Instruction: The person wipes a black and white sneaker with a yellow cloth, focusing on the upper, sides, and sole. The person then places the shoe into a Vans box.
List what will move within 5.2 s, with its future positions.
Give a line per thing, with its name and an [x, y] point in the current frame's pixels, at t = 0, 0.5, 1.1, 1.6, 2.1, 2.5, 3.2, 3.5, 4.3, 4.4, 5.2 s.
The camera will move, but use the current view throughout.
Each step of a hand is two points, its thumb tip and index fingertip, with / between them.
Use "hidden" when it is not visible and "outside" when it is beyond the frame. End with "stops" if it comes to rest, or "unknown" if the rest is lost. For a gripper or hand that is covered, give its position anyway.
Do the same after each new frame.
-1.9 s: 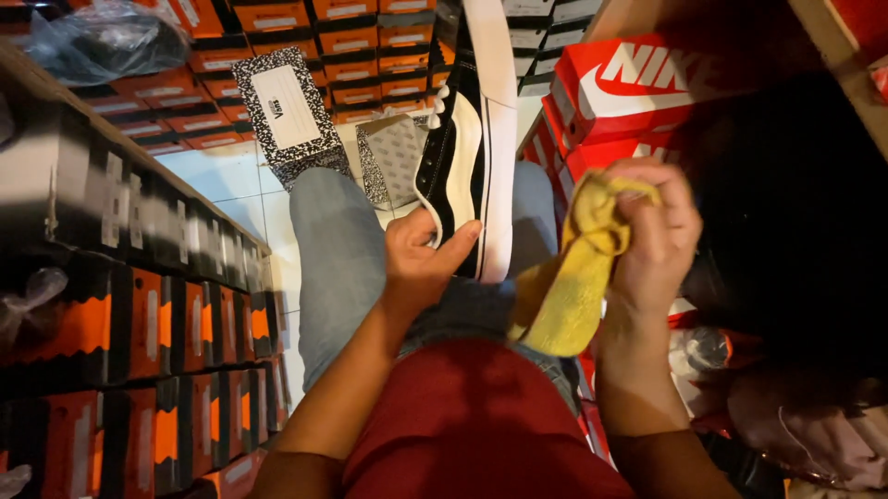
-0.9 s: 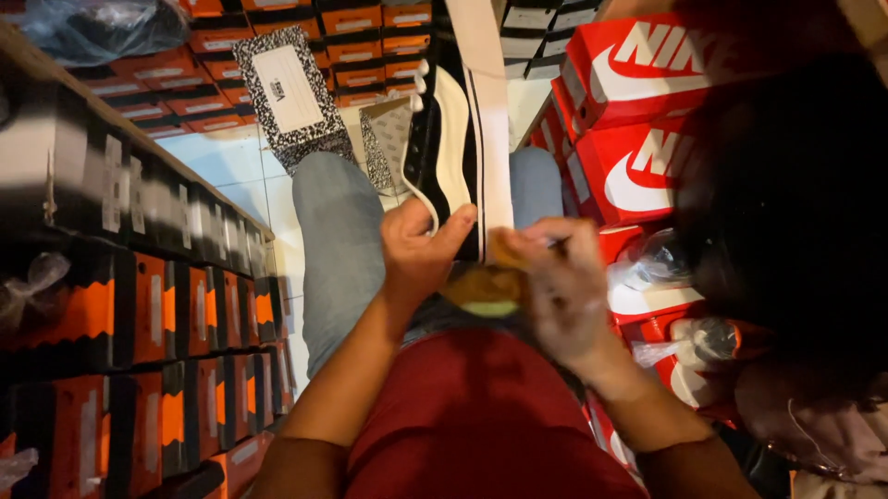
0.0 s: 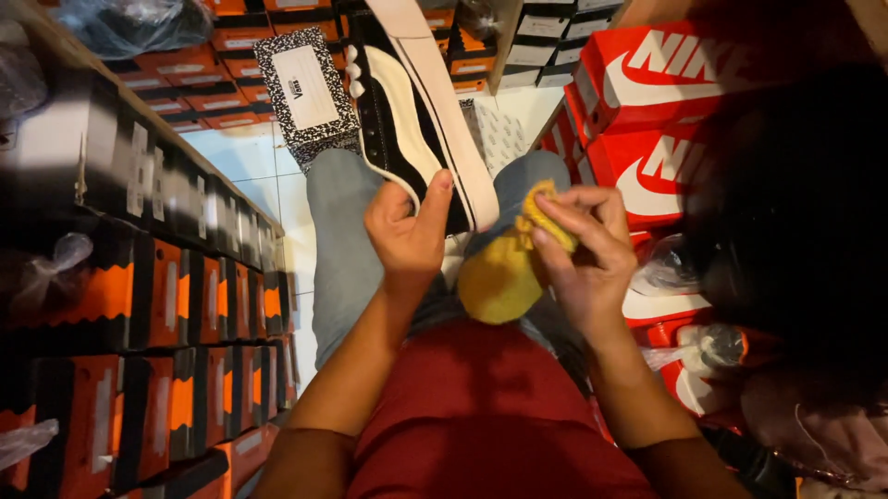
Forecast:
black and white sneaker: [416, 122] [445, 117] [462, 133] [522, 209] [523, 149] [479, 121] [504, 80] [519, 77] [507, 81] [505, 76] [491, 86]
yellow cloth: [511, 263] [511, 239] [512, 217] [619, 218] [554, 181] [523, 169] [541, 163] [529, 159] [532, 191] [536, 193] [533, 184]
left hand: [439, 179]/[439, 192] [472, 175]/[473, 188] [461, 149]/[467, 159] [518, 184]/[517, 206] [520, 96]/[563, 109] [495, 107]/[521, 105] [481, 1]/[483, 53] [498, 2]/[486, 56] outside/[454, 40] outside/[465, 34] [454, 6]/[455, 58]
right hand: [530, 230]/[537, 199] [507, 196]/[510, 177] [510, 203]/[503, 193] [666, 143]/[669, 130] [568, 119]/[545, 120] [555, 95]/[533, 81] [565, 135]/[562, 103] [554, 139]/[549, 99] [551, 202]/[534, 165] [558, 188]/[541, 153] [557, 153]/[551, 125]

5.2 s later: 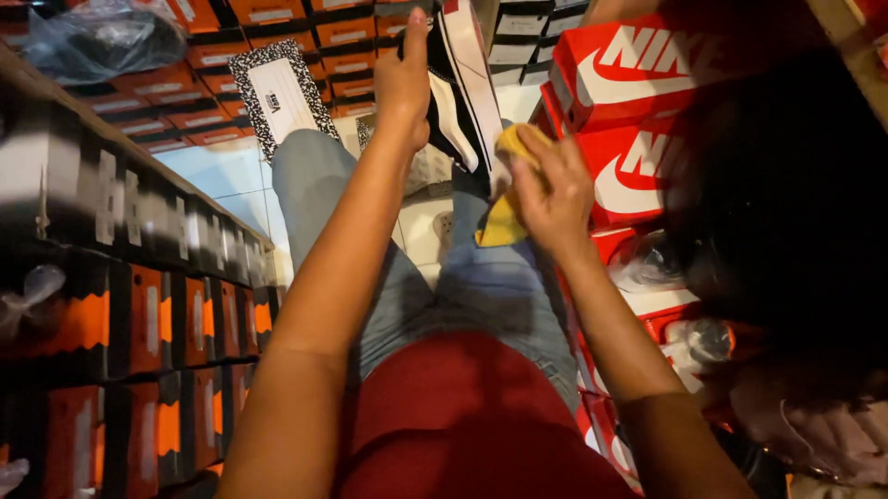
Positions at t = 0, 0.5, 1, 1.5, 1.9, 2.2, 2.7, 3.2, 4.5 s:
black and white sneaker: [461, 94] [482, 98] [480, 93] [484, 96] [486, 93] [498, 98] [513, 98] [520, 77] [508, 107]
yellow cloth: [508, 191] [503, 164] [520, 172] [509, 218] [509, 203] [546, 171] [544, 159] [530, 150] [524, 201]
left hand: [416, 17]/[424, 68] [446, 30]/[444, 57] [452, 17]/[450, 52] [451, 15]/[438, 48] [456, 9]/[440, 46] [474, 8]/[459, 45] [495, 3]/[504, 35] [501, 9]/[511, 41] [504, 39]/[489, 42]
right hand: [530, 159]/[522, 131] [516, 131]/[514, 118] [531, 126]/[537, 103] [523, 176]/[523, 175] [522, 144]/[532, 154] [564, 105]/[567, 107] [556, 114]/[551, 81] [537, 119]/[526, 77] [533, 204]/[524, 173]

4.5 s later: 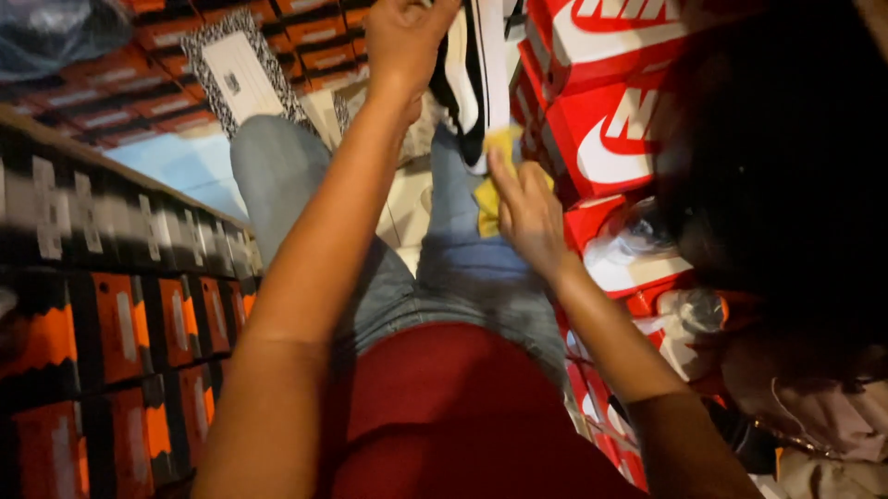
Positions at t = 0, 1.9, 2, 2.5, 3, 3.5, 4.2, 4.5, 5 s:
black and white sneaker: [472, 76] [406, 171] [388, 136] [378, 148] [343, 126] [293, 132] [348, 158] [308, 133] [228, 114]
yellow cloth: [497, 180] [412, 55] [405, 87] [415, 151] [407, 221] [410, 194] [382, 124] [395, 236] [407, 219]
left hand: outside/[443, 2] [391, 115]/[387, 73] [344, 101]/[327, 60] [372, 131]/[365, 84] [295, 126]/[288, 73] [246, 120]/[206, 52] [332, 144]/[320, 100] [269, 118]/[243, 72] [207, 103]/[129, 92]
right hand: [508, 182]/[494, 150] [424, 145]/[416, 64] [431, 190]/[412, 136] [412, 123]/[431, 26] [444, 230]/[425, 193] [422, 207]/[413, 193] [373, 190]/[351, 106] [404, 284]/[378, 268] [401, 244]/[390, 236]

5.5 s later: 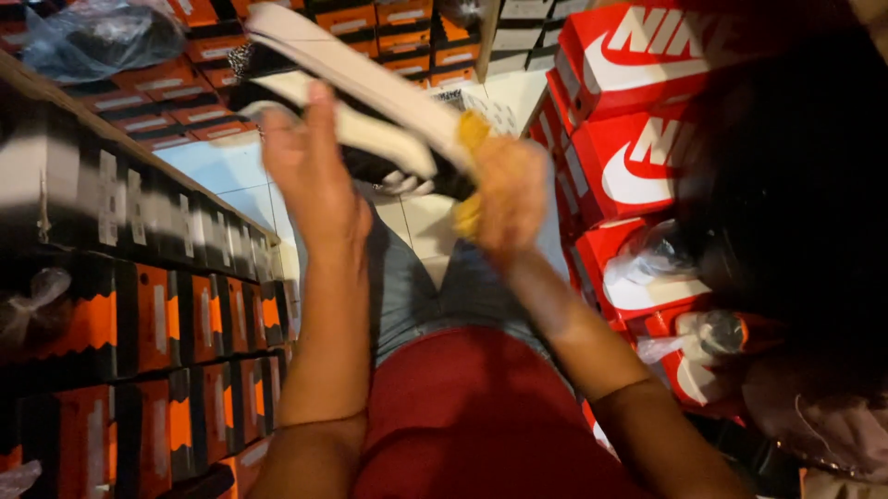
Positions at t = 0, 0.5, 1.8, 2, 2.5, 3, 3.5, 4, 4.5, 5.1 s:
black and white sneaker: [368, 111] [483, 144] [356, 47] [309, 58] [323, 50] [337, 35] [346, 61] [341, 67] [308, 53] [281, 6]
yellow cloth: [470, 169] [633, 102] [641, 34] [656, 30] stops
open Vans shoebox with tissue paper: [465, 108] [465, 108] [465, 108] [465, 108] [465, 108] [465, 108] [465, 108] [419, 117] [415, 107] [420, 6]
left hand: [324, 98]/[314, 97] [489, 177]/[486, 160] [313, 68]/[337, 64] [274, 76]/[296, 71] [272, 60]/[308, 64] [286, 52]/[315, 53] [294, 76]/[319, 66] [283, 75]/[316, 63] [260, 66]/[281, 65] [222, 48]/[256, 40]
right hand: [490, 182]/[487, 153] [697, 73]/[672, 60] [657, 21]/outside outside [341, 118]/[358, 100] [457, 192]/[456, 198] [435, 176]/[462, 166] [442, 194]/[455, 179] [445, 174]/[450, 169] [455, 91]/[463, 84]

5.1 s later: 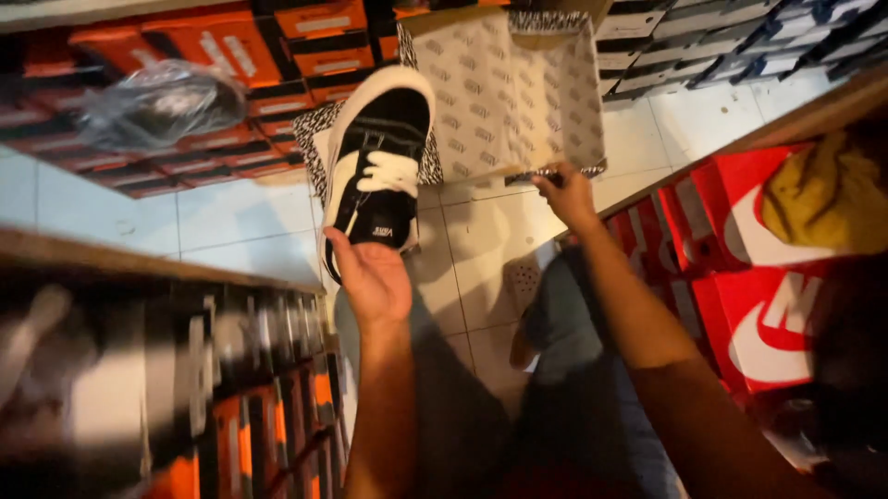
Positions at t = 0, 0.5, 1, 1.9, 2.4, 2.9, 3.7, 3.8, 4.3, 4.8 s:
black and white sneaker: [379, 166] [298, 364] outside [559, 398] [669, 449] [634, 390] [580, 329] [577, 317] [565, 315] [567, 320]
open Vans shoebox with tissue paper: [506, 97] [505, 196] [521, 337] [459, 340] stops
left hand: [317, 223]/[349, 199] [350, 498]/[361, 454] outside [650, 488]/[644, 474] outside [497, 425]/[469, 409] [557, 467]/[520, 436] [553, 463]/[518, 442] [549, 454]/[514, 428] [538, 459]/[525, 427]
right hand: [533, 179]/[541, 171] [555, 331]/[558, 304] [555, 489]/[557, 445] [678, 484]/[672, 440] outside/[792, 421] outside/[729, 443] [603, 408]/[646, 363] [594, 399]/[640, 365] [576, 398]/[629, 378] [614, 446]/[584, 359]

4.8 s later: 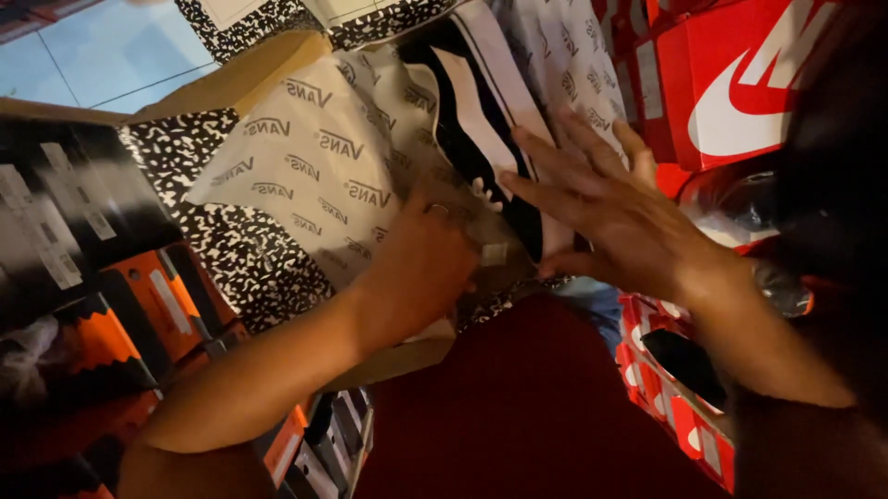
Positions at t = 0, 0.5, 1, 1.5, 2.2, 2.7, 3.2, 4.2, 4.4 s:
black and white sneaker: [486, 125] [452, 60] [433, 54] [464, 44] [453, 10] [475, 388] stops
black and white sneaker: hidden hidden hidden hidden outside outside [495, 100] [616, 60] [584, 110]
left hand: [471, 290]/[458, 261] [471, 271]/[465, 234] [481, 260]/[486, 231] outside outside outside [324, 136]/[303, 70] unknown
right hand: [546, 268]/[503, 172] [469, 212]/[419, 169] [463, 171]/[414, 134] [431, 195]/[403, 141] [416, 173]/[388, 125] [417, 159]/[415, 52] [784, 18]/outside [620, 266]/[764, 181] [609, 256]/[712, 185]

